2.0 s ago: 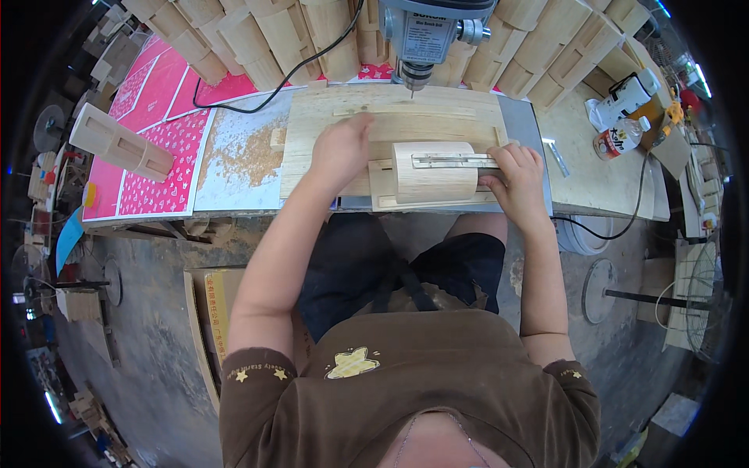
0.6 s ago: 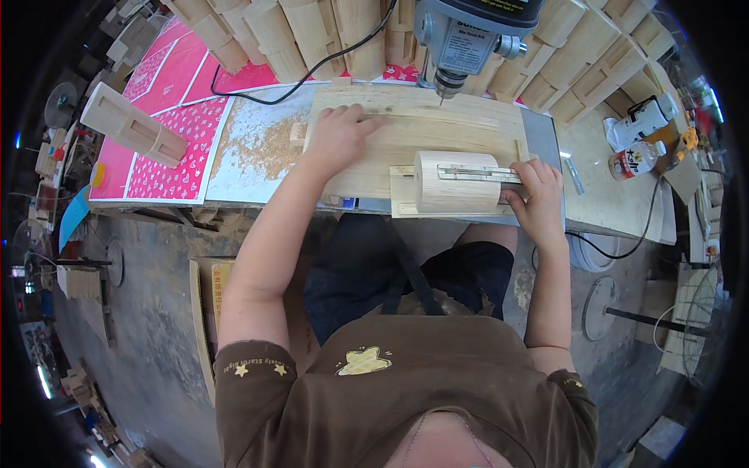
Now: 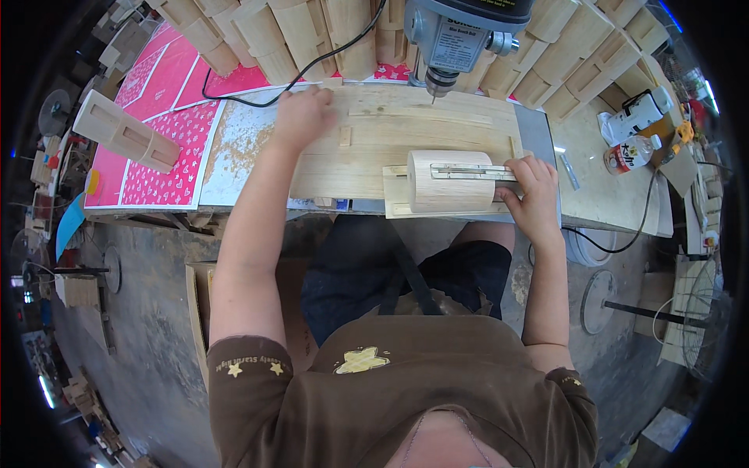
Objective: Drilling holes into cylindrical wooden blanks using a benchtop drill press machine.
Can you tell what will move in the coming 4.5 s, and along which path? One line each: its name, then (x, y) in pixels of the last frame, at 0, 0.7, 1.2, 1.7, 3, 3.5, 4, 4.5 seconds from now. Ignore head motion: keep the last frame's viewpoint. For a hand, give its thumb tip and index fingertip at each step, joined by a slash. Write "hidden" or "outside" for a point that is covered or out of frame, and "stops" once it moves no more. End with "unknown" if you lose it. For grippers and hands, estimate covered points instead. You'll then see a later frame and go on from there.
wooden drilling jig with metal guide: (477, 186) (478, 186) (479, 186) (479, 184) (454, 145) (443, 131) (444, 131) (448, 133)
grooved wooden cylinder: (449, 180) (449, 181) (449, 181) (452, 179) (426, 135) (409, 119) (409, 120) (415, 119)
drill press feed lever with red knob: hidden hidden hidden (530, 11) (530, 11) (530, 11) (529, 30) (516, 76)
left hand: (338, 113)/(326, 101) (353, 117)/(338, 98) (411, 117)/(392, 81) (308, 107)/(284, 79) (402, 176)/(387, 141) (380, 159)/(372, 124) (380, 159)/(373, 126) (388, 157)/(379, 125)

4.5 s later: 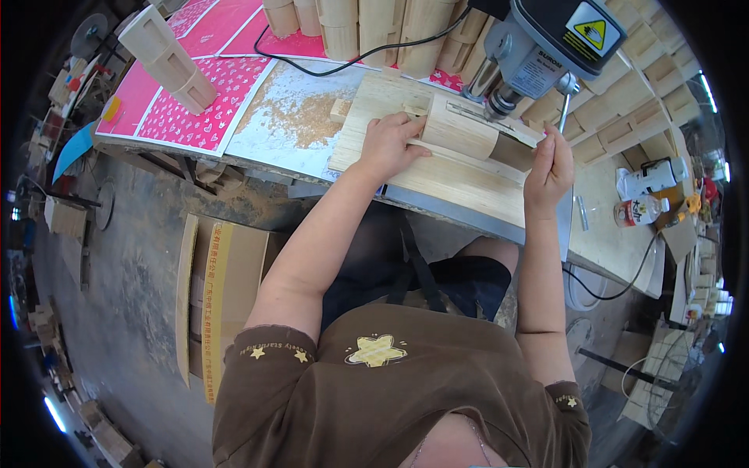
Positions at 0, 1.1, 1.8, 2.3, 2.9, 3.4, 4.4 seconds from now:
wooden drilling jig with metal guide: (487, 149) (502, 157) (498, 154) (482, 165) (470, 165) (474, 169) (483, 175)
grooved wooden cylinder: (460, 128) (487, 136) (473, 135) (414, 131) (376, 134) (269, 131) (128, 7)
drill press feed lever with red knob: (563, 113) (561, 119) (571, 66) (575, 59) (581, 51) hidden hidden
left hand: (426, 155)/(426, 124) (449, 162)/(447, 135) (452, 159)/(444, 133) (383, 146)/(375, 127) (353, 116)/(349, 127) (291, 149)/(261, 127) outside/(112, 20)
right hand: (548, 135)/(543, 126) (548, 143)/(541, 138) (594, 51)/(589, 48) (522, 167)/(531, 151) (513, 174)/(524, 155) (517, 181)/(529, 162) (521, 191)/(534, 172)

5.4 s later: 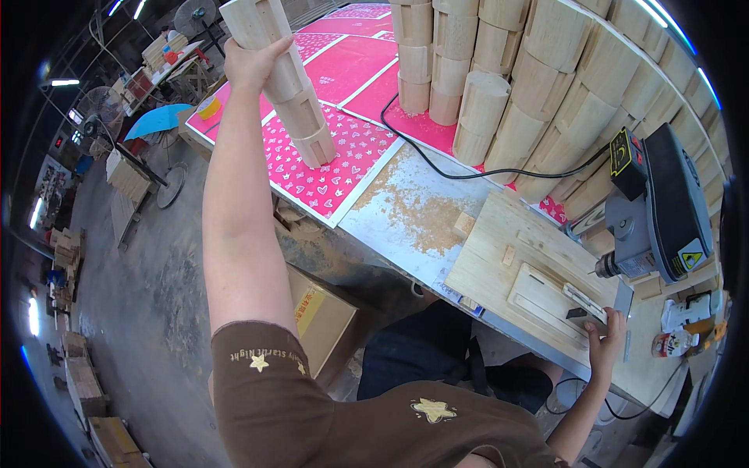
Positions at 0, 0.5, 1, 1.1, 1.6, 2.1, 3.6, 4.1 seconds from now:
wooden drilling jig with metal guide: (565, 308) (567, 309) (563, 302) (563, 304) (561, 309) (555, 303) (565, 281) (565, 281)
grooved wooden cylinder: (485, 101) (485, 101) (485, 101) (485, 101) (480, 96) (521, 274) (555, 267) (555, 266)
drill press feed lever with red knob: hidden hidden hidden hidden hidden hidden (676, 233) (652, 281)
left hand: (290, 41)/(249, 39) (295, 39)/(253, 37) (348, 72)/(297, 61) (423, 95)/(391, 67) (494, 123)/(460, 87) (481, 285)/(511, 235) (516, 282)/(524, 252) (515, 280)/(525, 252)
right hand: (590, 326)/(606, 312) (591, 326)/(607, 313) (591, 327)/(607, 313) (591, 327)/(607, 313) (585, 330)/(602, 315) (584, 319)/(600, 304) (697, 224)/(697, 212) (643, 300)/(639, 298)

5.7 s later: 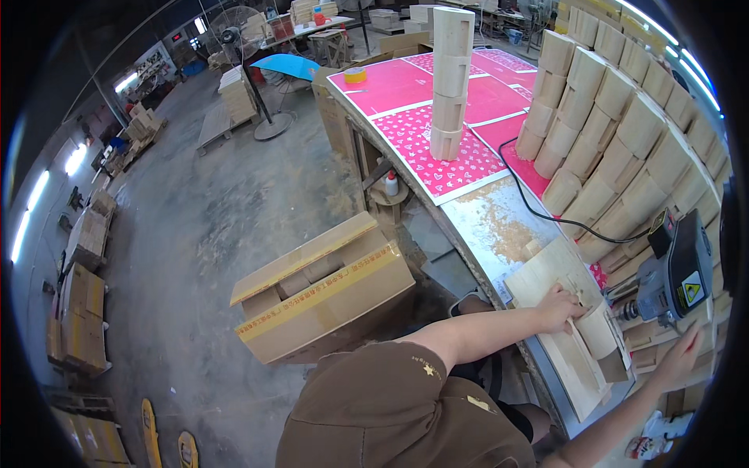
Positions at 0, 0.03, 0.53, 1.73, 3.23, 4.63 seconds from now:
grooved wooden cylinder: (597, 331) (597, 331) (599, 334) (581, 334) (585, 311) (593, 327)
drill press feed lever with red knob: (686, 331) (690, 327) hidden (679, 305) (646, 340) (675, 327)
left hand: (567, 336)/(584, 313) (567, 336)/(585, 313) (574, 337)/(580, 316) (576, 319)/(562, 311) (554, 321)/(572, 290) (564, 335)/(581, 305)
right hand: (688, 335)/(690, 328) (699, 319)/(700, 312) (623, 360)/(634, 351) (592, 369)/(607, 358) (633, 350)/(631, 351) (695, 322)/(692, 322)

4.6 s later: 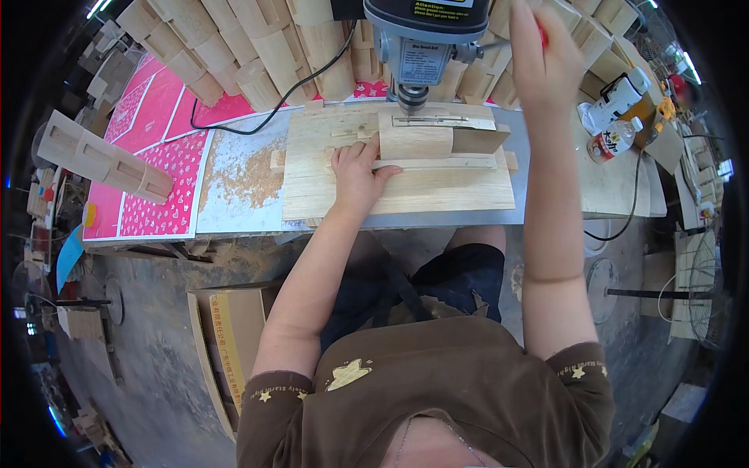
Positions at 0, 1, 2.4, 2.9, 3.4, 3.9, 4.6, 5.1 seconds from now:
wooden drilling jig with metal guide: (446, 144) (412, 167) (425, 145) (421, 145) (421, 145) (443, 144) (442, 143) (443, 150)
grooved wooden cylinder: (415, 135) (339, 173) (392, 136) (387, 138) (388, 137) (413, 136) (411, 135) (406, 143)
drill press feed lever with red knob: (501, 43) hidden hidden (488, 66) (498, 66) (488, 58) (489, 30) (496, 23)
left hand: (399, 172)/(379, 135) (311, 157)/(312, 172) (370, 177)/(356, 144) (369, 176)/(355, 145) (370, 176)/(356, 143) (393, 175)/(380, 140) (397, 173)/(382, 139) (389, 169)/(379, 150)
right hand: (519, 16)/(515, 20) (443, 158)/(449, 137) (551, 16)/outside (501, 80)/(498, 79) (508, 58)/(505, 63) (509, 44)/(506, 50) outside (470, 144)/(473, 124)

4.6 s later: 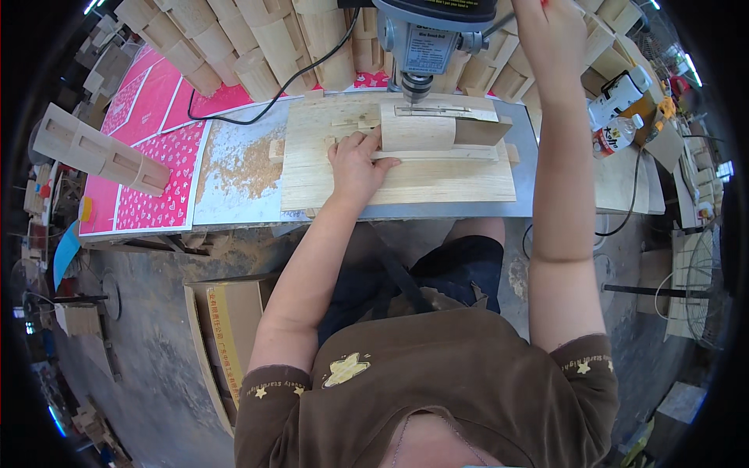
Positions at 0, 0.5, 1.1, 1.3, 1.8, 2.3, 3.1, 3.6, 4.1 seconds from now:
wooden drilling jig with metal guide: (448, 135) (449, 141) (423, 166) (431, 165) (432, 172) (430, 171) (429, 162) (433, 167) (441, 159)
grooved wooden cylinder: (418, 125) (413, 133) (257, 171) (203, 164) (166, 139) stops
grooved wooden cylinder: (258, 75) (258, 75) (258, 75) (258, 75) (258, 75) (261, 67) (339, 143) (363, 167) (408, 158)
drill press feed lever with red knob: (502, 23) (508, 16) (515, 9) (515, 9) hidden hidden hidden hidden hidden
left hand: (401, 163)/(387, 128) (394, 159)/(384, 140) (241, 174)/(239, 168) (206, 162)/(194, 156) (176, 135)/(170, 131) (284, 77)/(250, 69) (327, 171)/(330, 107) (347, 195)/(359, 136) (397, 185)/(364, 137)
right hand: outside (477, 136)/(480, 117) (479, 159)/(478, 141) (483, 160)/(483, 143) (487, 170)/(488, 154) (484, 171)/(487, 153) (476, 161)/(478, 141) (475, 160)/(476, 142) (473, 154)/(474, 133)

